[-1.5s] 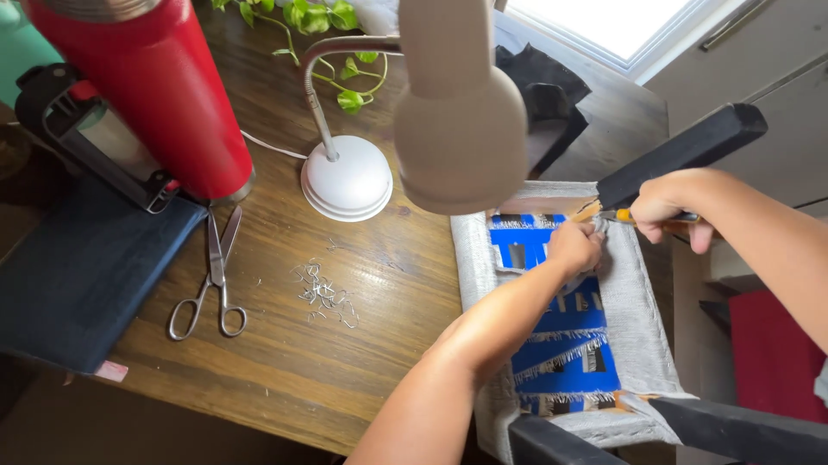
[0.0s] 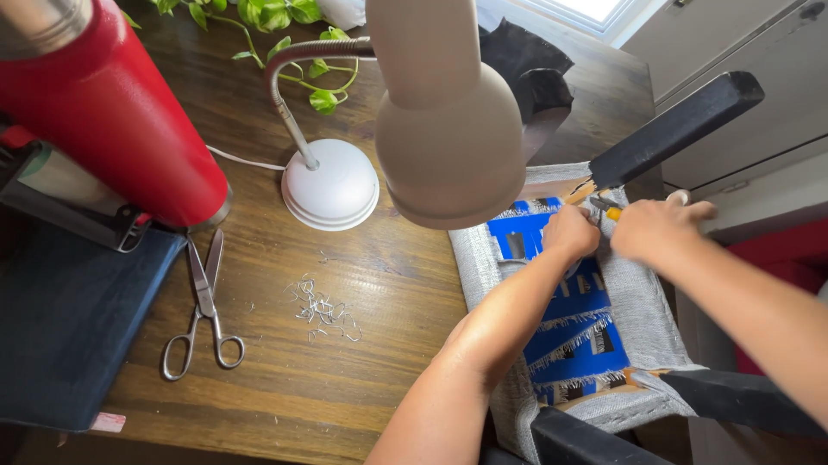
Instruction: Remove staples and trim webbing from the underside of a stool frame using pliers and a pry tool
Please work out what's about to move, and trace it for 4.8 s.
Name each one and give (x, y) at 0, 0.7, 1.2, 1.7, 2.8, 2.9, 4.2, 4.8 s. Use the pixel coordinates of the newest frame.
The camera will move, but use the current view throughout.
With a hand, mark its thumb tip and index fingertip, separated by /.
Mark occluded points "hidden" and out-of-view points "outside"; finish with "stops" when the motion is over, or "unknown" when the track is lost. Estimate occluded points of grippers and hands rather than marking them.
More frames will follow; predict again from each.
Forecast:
yellow-handled pliers: (621, 216) (616, 222) (629, 225) (629, 247) (605, 194) (608, 195) (639, 208) (680, 254)
grey fabric strip: (569, 271) (566, 268) (564, 268) (541, 258) (559, 265) (556, 267) (560, 268) (555, 282)
left hand: (587, 230)/(593, 237) (589, 235)/(589, 234) (567, 240)/(571, 230) (544, 220)/(554, 216) (582, 210)/(570, 222) (580, 211)/(571, 219) (581, 236)/(580, 235) (560, 228)/(535, 260)
right hand: (626, 229)/(638, 225) (604, 227)/(639, 222) (626, 237)/(637, 240) (609, 246)/(615, 268) (630, 196)/(628, 205) (612, 203)/(620, 198) (650, 230)/(647, 233) (666, 254)/(649, 276)

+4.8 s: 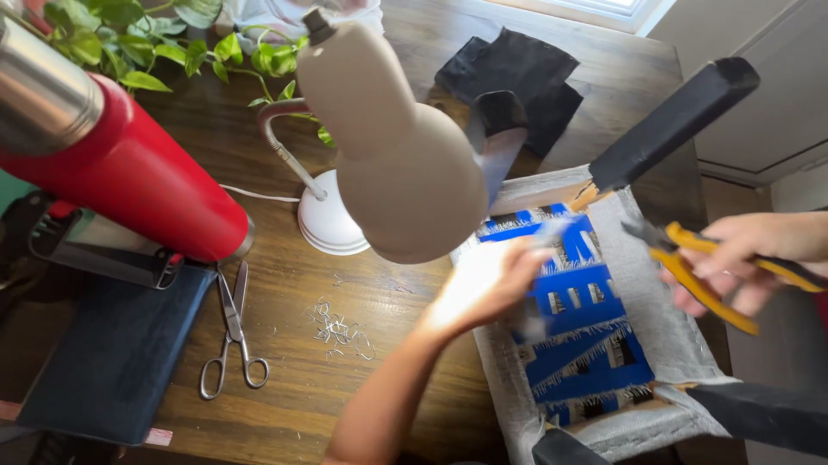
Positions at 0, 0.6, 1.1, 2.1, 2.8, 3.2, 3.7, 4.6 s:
yellow-handled pliers: (699, 262) (603, 252) (602, 247) (636, 219) (603, 236) (591, 235) (599, 235) (616, 227)
grey fabric strip: (532, 310) (362, 367) (364, 318) stops
left hand: (549, 248)/(529, 281) (386, 283)/(349, 269) (501, 285)/(473, 235) (495, 285)/(493, 253) (494, 283)/(493, 247) (499, 281)/(496, 272) (500, 281)/(497, 277) (502, 282)/(495, 290)
right hand: (682, 264)/(669, 286) (596, 260)/(591, 265) (600, 253)/(582, 262) (645, 239)/(633, 239) (599, 252)/(581, 247) (594, 248)/(563, 234) (592, 248)/(573, 233) (605, 232)/(610, 241)

